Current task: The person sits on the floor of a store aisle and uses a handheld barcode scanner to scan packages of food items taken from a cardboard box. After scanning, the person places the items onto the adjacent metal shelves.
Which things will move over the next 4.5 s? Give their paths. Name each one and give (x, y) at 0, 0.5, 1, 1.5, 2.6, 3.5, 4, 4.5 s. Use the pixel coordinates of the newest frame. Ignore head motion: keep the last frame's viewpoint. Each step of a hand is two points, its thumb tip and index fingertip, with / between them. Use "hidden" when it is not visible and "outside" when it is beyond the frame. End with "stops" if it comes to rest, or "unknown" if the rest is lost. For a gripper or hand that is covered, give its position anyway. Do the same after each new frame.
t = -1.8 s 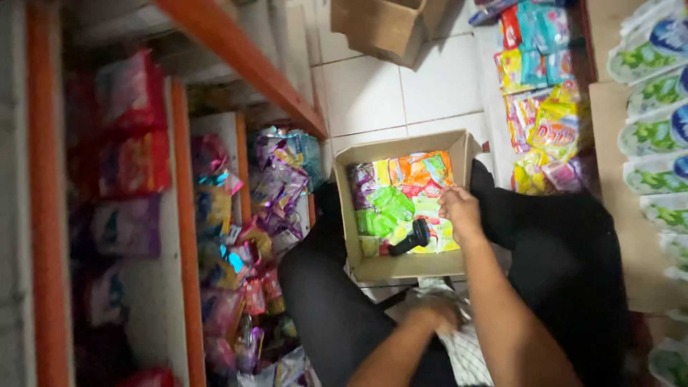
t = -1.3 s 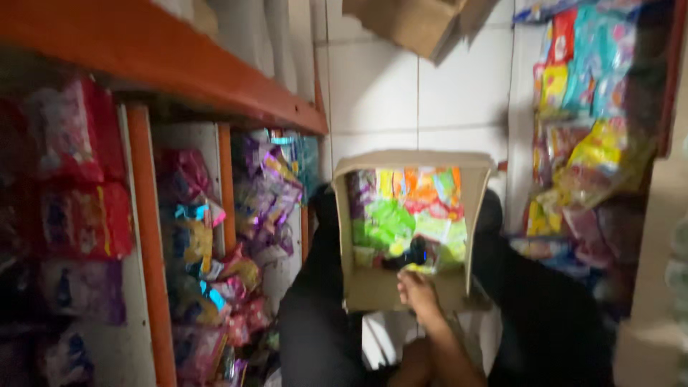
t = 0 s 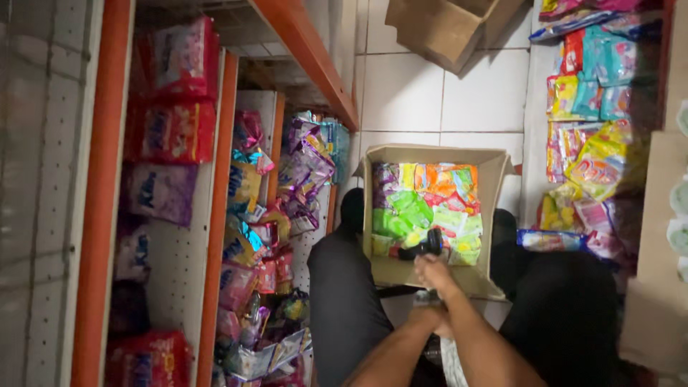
yellow sachet pack: hidden hidden hidden (415, 194) (417, 233) (426, 249) (422, 252) (415, 243)
white checkered cloth: (449, 349) (460, 365) hidden hidden (459, 372) outside outside outside
left hand: (445, 316)/(439, 310) (417, 229)/(417, 225) (418, 232)/(417, 234) (421, 231)/(421, 231) (415, 265)/(419, 263) (427, 285)/(436, 279) (423, 284)/(432, 284) (405, 260)/(414, 259)
right hand: (415, 254)/(414, 260) (430, 235)/(426, 237) (409, 201)/(409, 198) (414, 203)/(413, 199) (433, 309)/(448, 296) (476, 268)/(465, 262) (470, 263)/(462, 259) (487, 254)/(484, 242)

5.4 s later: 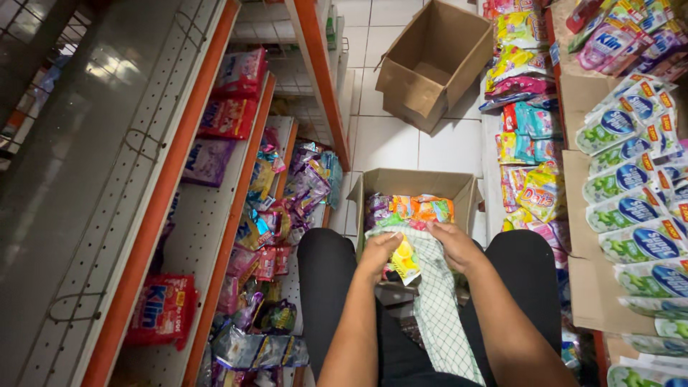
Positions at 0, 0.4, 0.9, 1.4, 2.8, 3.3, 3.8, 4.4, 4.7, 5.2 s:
yellow sachet pack: (404, 260) (407, 269) (415, 266) (407, 253) (406, 251) (408, 254) (417, 250) (417, 258) (417, 256) (424, 259)
white checkered cloth: (436, 298) (441, 315) (440, 315) (437, 299) (437, 304) (437, 304) (439, 299) (439, 309) (437, 300) (438, 302)
left hand: (401, 237)/(407, 241) (403, 245)/(409, 244) (406, 234)/(410, 232) (407, 237)/(409, 236) (400, 232)/(406, 232) (404, 233)/(409, 235) (420, 249)/(417, 240) (421, 254)/(418, 248) (421, 254)/(416, 249) (425, 259)/(417, 253)
right hand: (430, 225)/(418, 230) (413, 251)/(411, 245) (415, 240)/(417, 244) (423, 230)/(420, 230) (417, 234)/(414, 238) (413, 235)/(413, 240) (432, 218)/(423, 226) (417, 234)/(422, 237) (431, 222)/(423, 231) (423, 232)/(430, 244)

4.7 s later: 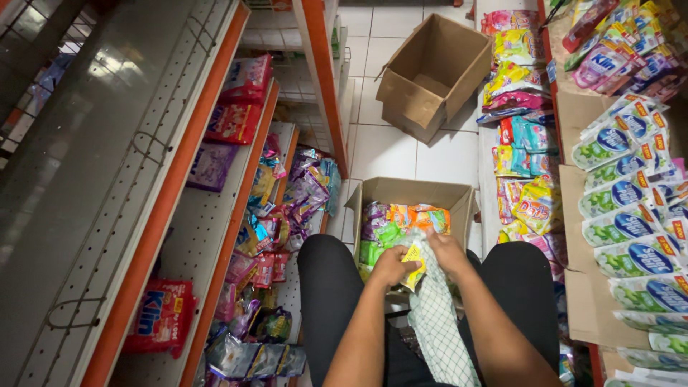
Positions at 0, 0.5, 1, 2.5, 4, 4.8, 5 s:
yellow sachet pack: (413, 267) (418, 271) (423, 256) (405, 250) (406, 241) (408, 260) (407, 265)
left hand: (420, 265)/(415, 259) (424, 270)/(416, 264) (417, 260)/(414, 255) (401, 242)/(402, 237) (403, 241)/(401, 231) (404, 245)/(404, 244) (407, 247)/(409, 246)
right hand: (430, 233)/(422, 241) (421, 242)/(428, 254) (439, 231)/(430, 238) (415, 248)/(409, 248) (424, 237)/(418, 237) (420, 243)/(416, 235) (418, 249)/(424, 231)

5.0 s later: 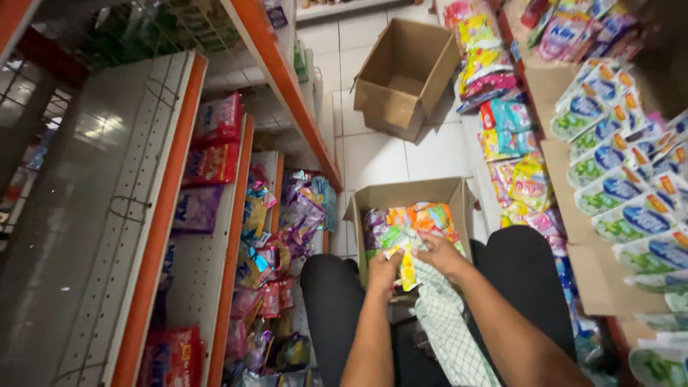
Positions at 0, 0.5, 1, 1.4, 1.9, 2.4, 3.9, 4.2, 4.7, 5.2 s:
yellow sachet pack: (405, 267) (411, 271) (409, 263) (411, 266) (410, 265) (406, 240) (405, 250) stops
white checkered cloth: (445, 316) (443, 322) (444, 314) (439, 307) (437, 312) (427, 278) (444, 314) (446, 314) (442, 313) (442, 310)
left hand: (402, 250)/(404, 248) (405, 250)/(408, 253) (411, 255)/(413, 254) (412, 252)/(413, 252) (413, 258)/(412, 255) (399, 238)/(399, 233) (409, 251)/(405, 241) (402, 250)/(405, 246) stops
right hand: (412, 250)/(417, 231) (415, 245)/(414, 246) (413, 244)/(416, 237) (414, 247)/(411, 241) (417, 243)/(417, 242) (416, 227)/(411, 225) (421, 241)/(416, 235) (416, 241)/(413, 237) (429, 227)/(416, 237) (431, 229)/(412, 231)

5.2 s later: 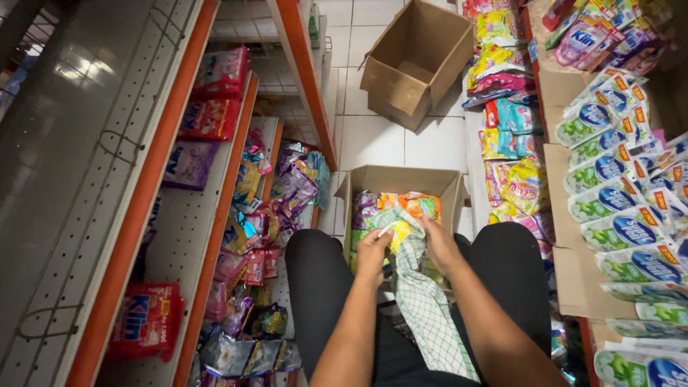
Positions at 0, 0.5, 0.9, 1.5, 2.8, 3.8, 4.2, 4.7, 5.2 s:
yellow sachet pack: (397, 234) (397, 243) (393, 251) (401, 246) (409, 246) (411, 242) (397, 237) (405, 244) (400, 234)
white checkered cloth: (425, 295) (423, 300) (418, 304) (419, 299) (425, 297) (428, 293) (424, 301) (426, 303) (430, 312)
left hand: (392, 233)/(395, 233) (394, 233)/(396, 236) (391, 234)/(393, 238) (409, 245)/(409, 241) (416, 251)/(412, 246) (413, 247)/(411, 243) (403, 242)/(403, 235) (410, 244)/(412, 240) (401, 237)/(403, 232)
right hand: (425, 215)/(406, 215) (415, 217)/(407, 225) (400, 239)/(400, 237) (410, 223)/(408, 229) (419, 229)/(418, 229) (435, 218)/(431, 218) (407, 237)/(404, 231) (415, 228)/(413, 227) (410, 232)/(412, 241)

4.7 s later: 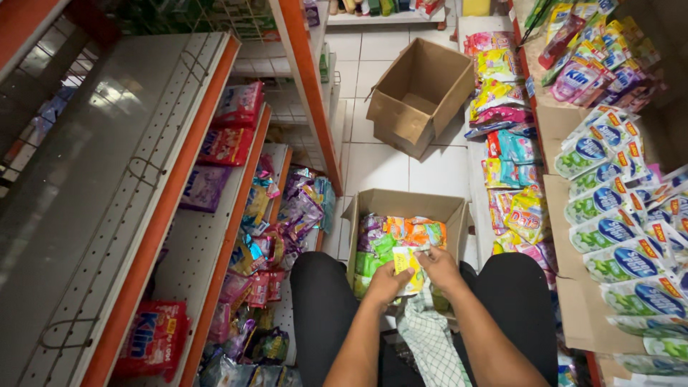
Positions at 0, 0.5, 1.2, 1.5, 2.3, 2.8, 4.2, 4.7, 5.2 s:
yellow sachet pack: (406, 270) (402, 260) (392, 256) (381, 251) (399, 253) (395, 252) (399, 267) stops
left hand: (412, 270)/(413, 267) (403, 263)/(405, 258) (395, 256)/(396, 253) (384, 251)/(385, 246) (393, 256)/(390, 248) (395, 260)/(384, 242) (406, 265)/(404, 256) (402, 262)/(402, 256) (395, 260)/(395, 253)
right hand: (417, 255)/(415, 254) (412, 258)/(413, 267) (408, 260)/(407, 267) (402, 269)/(403, 271) (424, 250)/(418, 251) (417, 255)/(411, 257) (409, 257)/(407, 261) (411, 256)/(409, 264) (405, 257)/(415, 271)

